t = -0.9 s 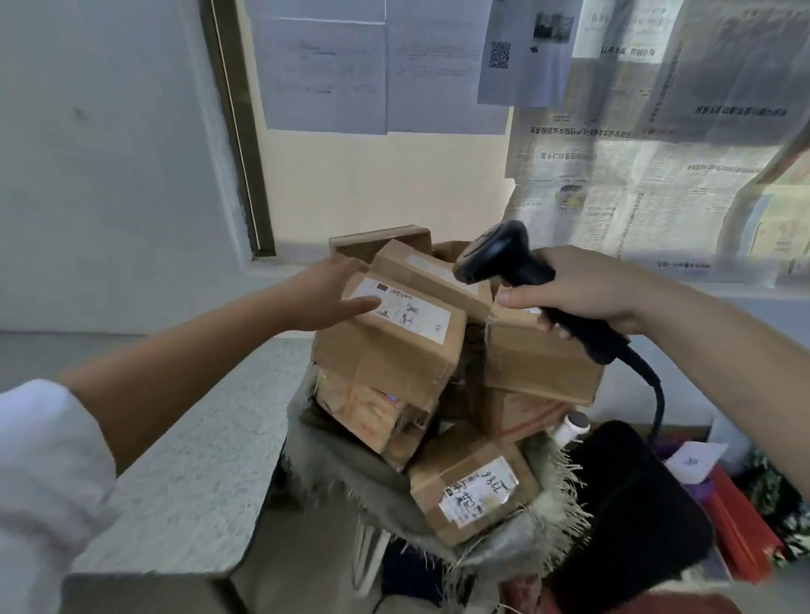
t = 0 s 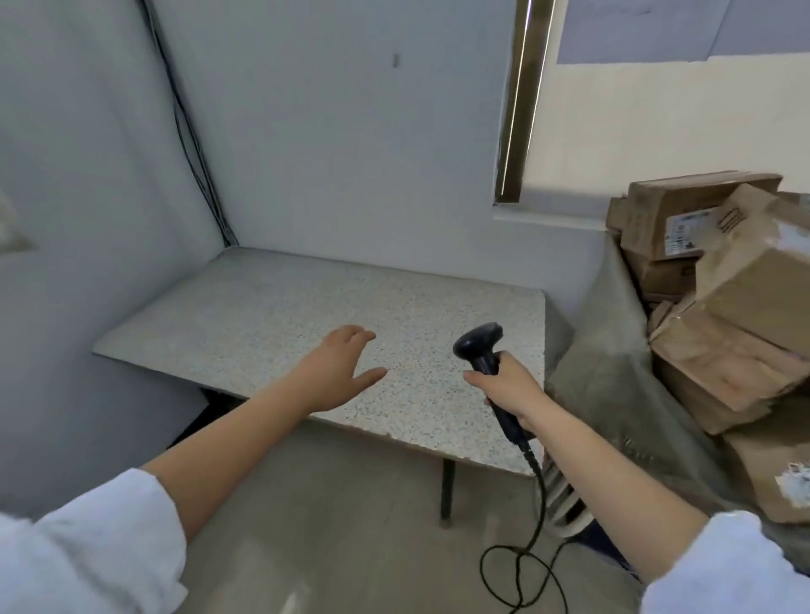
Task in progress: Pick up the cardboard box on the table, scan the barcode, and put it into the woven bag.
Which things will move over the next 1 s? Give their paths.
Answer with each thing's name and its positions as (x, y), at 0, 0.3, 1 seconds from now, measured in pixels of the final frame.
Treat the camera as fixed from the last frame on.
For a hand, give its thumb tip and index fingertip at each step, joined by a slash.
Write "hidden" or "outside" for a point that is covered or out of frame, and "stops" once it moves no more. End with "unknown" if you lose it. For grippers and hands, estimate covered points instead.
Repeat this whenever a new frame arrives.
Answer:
black handheld barcode scanner: (490, 371) (442, 358) (397, 363)
left hand: (386, 365)/(373, 328) (367, 345)/(358, 316) (329, 319)/(330, 295)
right hand: (462, 369)/(477, 365) (422, 358)/(447, 352) (381, 366)/(409, 364)

